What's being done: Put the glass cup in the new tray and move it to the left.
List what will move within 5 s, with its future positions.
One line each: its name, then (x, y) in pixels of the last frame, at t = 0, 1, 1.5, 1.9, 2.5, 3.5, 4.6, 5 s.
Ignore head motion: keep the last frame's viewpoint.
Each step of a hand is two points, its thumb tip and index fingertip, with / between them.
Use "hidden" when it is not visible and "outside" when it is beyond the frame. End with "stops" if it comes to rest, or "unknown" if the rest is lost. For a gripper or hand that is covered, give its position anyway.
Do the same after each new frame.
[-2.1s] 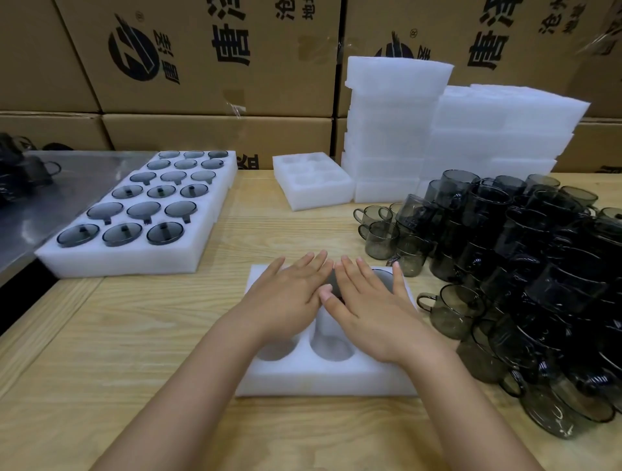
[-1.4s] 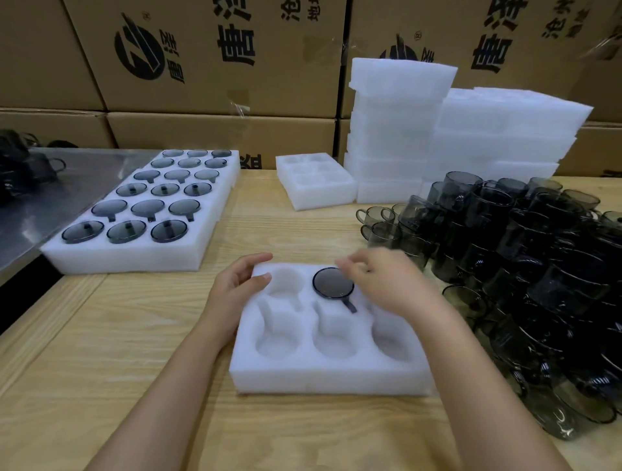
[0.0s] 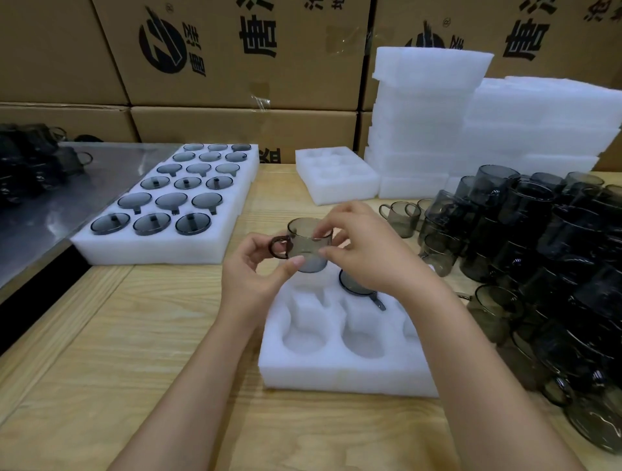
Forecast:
smoked glass cup: (308, 244) (310, 248) (318, 265) (319, 276) (314, 274) (329, 270) stops
smoked glass cup: (439, 254) (439, 254) (439, 254) (439, 254) (439, 254) (440, 238) (421, 272) (465, 316)
left hand: (300, 261)/(281, 250) (307, 261)/(298, 220) (317, 284)/(309, 242) (304, 270)/(309, 263) (302, 270)/(305, 241) (293, 262)/(300, 249) (390, 306)/(402, 258) (411, 308)/(424, 275)
right hand: (316, 247)/(308, 234) (302, 244)/(303, 213) (306, 265)/(299, 234) (304, 285)/(301, 254) (290, 277)/(305, 241) (437, 229)/(435, 239) (402, 289)/(404, 236) (432, 326)/(446, 286)

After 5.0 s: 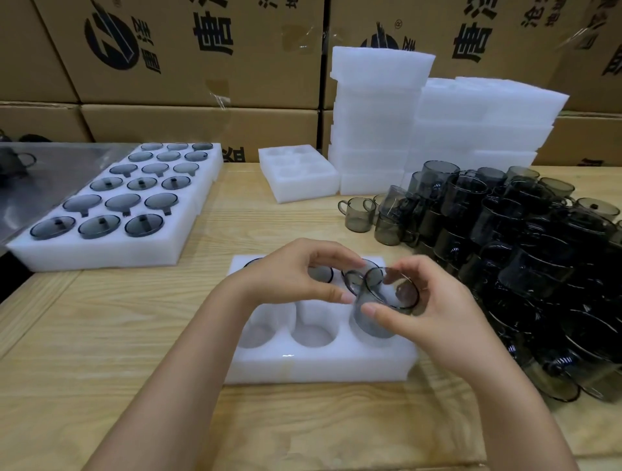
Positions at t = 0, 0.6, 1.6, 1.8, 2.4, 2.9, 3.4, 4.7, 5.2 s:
smoked glass cup: (384, 301) (380, 307) (370, 310) (364, 309) (356, 305) stops
smoked glass cup: hidden hidden (537, 264) (537, 264) (537, 264) (486, 245) (307, 269) (308, 291) (308, 299)
left hand: (353, 298)/(366, 266) (356, 286)/(360, 281) (373, 358)/(366, 317) (375, 349)/(366, 312) (368, 333)/(360, 302) (366, 333)/(362, 298) (312, 296)/(298, 270) (308, 321)/(304, 247) (310, 323)/(309, 257)
right hand: (364, 314)/(382, 275) (347, 320)/(353, 287) (369, 369)/(368, 308) (371, 384)/(369, 305) (515, 272)/(548, 260) (477, 255)/(490, 250) (307, 291)/(307, 290) (286, 312)/(298, 268) (286, 316)/(303, 268)

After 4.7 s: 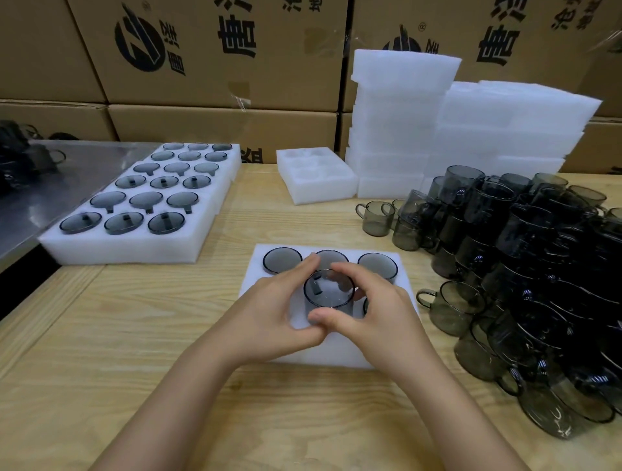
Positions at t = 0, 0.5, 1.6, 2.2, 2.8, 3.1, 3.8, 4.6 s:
smoked glass cup: (328, 294) (328, 303) (317, 313) (328, 304) stops
smoked glass cup: (530, 335) (530, 335) (530, 335) (530, 335) (512, 320) (362, 256) (271, 269) (277, 277)
left hand: (328, 325)/(324, 250) (331, 327)/(329, 260) (321, 323)/(304, 289) (344, 334)/(301, 288) (346, 334)/(305, 288) (344, 323)/(304, 259) (300, 309)/(265, 237) (257, 264)/(262, 248)
right hand: (306, 315)/(320, 271) (306, 319)/(322, 271) (304, 315)/(313, 261) (486, 320)/(513, 312) (479, 325)/(509, 334) (336, 272)/(364, 281) (269, 225)/(267, 223) (270, 290)/(251, 239)

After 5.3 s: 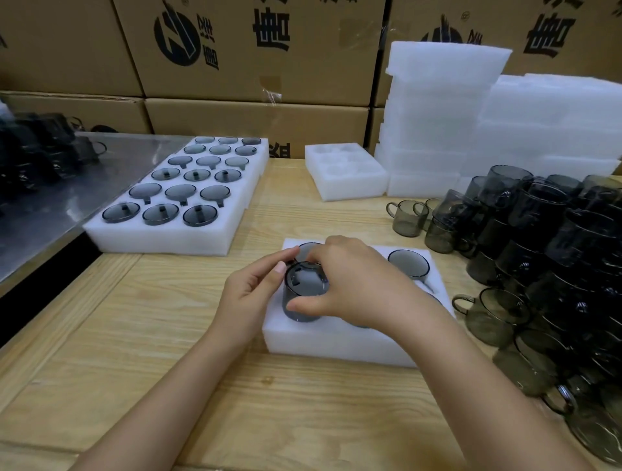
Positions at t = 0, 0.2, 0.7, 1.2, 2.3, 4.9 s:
smoked glass cup: (305, 289) (303, 288) (306, 292) (311, 307) (188, 123) (188, 123)
left hand: (283, 264)/(298, 246) (287, 264)/(300, 249) (292, 276)/(306, 265) (319, 302)/(307, 276) (296, 305)/(276, 264) unknown
right hand: (285, 302)/(299, 274) (281, 298)/(291, 265) (281, 319)/(312, 286) (304, 349)/(308, 269) (371, 299)/(389, 269) unknown

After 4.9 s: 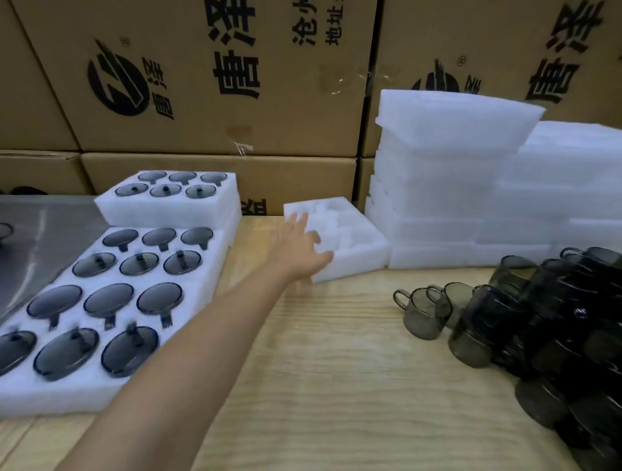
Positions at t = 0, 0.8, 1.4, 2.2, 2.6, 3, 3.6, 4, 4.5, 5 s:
white foam tray: hidden (332, 467) outside outside stops
smoked glass cup: hidden hidden hidden hidden hidden (589, 325) outside (496, 465) (453, 432) (453, 449)

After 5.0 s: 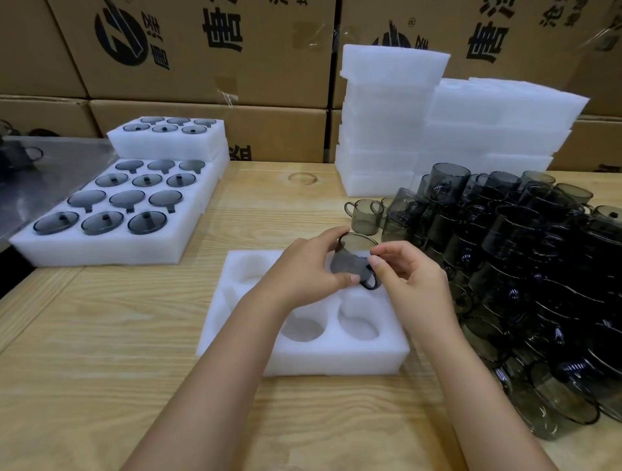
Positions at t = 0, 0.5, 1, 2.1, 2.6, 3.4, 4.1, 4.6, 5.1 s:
smoked glass cup: (354, 258) (351, 263) (356, 265) (340, 269) (340, 269) (340, 269) (340, 269) (340, 269) hidden
smoked glass cup: (366, 216) (366, 216) (366, 216) (359, 210) (353, 220) (310, 228) (303, 236) (299, 253) (302, 262)
left hand: (357, 276)/(351, 225) (360, 256)/(340, 249) (344, 269)/(352, 241) (231, 280)/(242, 242) (217, 255)/(234, 236) (319, 243)/(303, 196) (292, 250)/(301, 205) (303, 276)/(296, 227) (304, 282)/(300, 244)
right hand: (372, 256)/(369, 252) (366, 271)/(362, 267) (353, 274)/(358, 248) (341, 202)/(353, 192) (363, 219)/(356, 224) (313, 225)/(311, 209) (304, 238)/(304, 200) (293, 255)/(282, 228) (293, 266)/(284, 238)

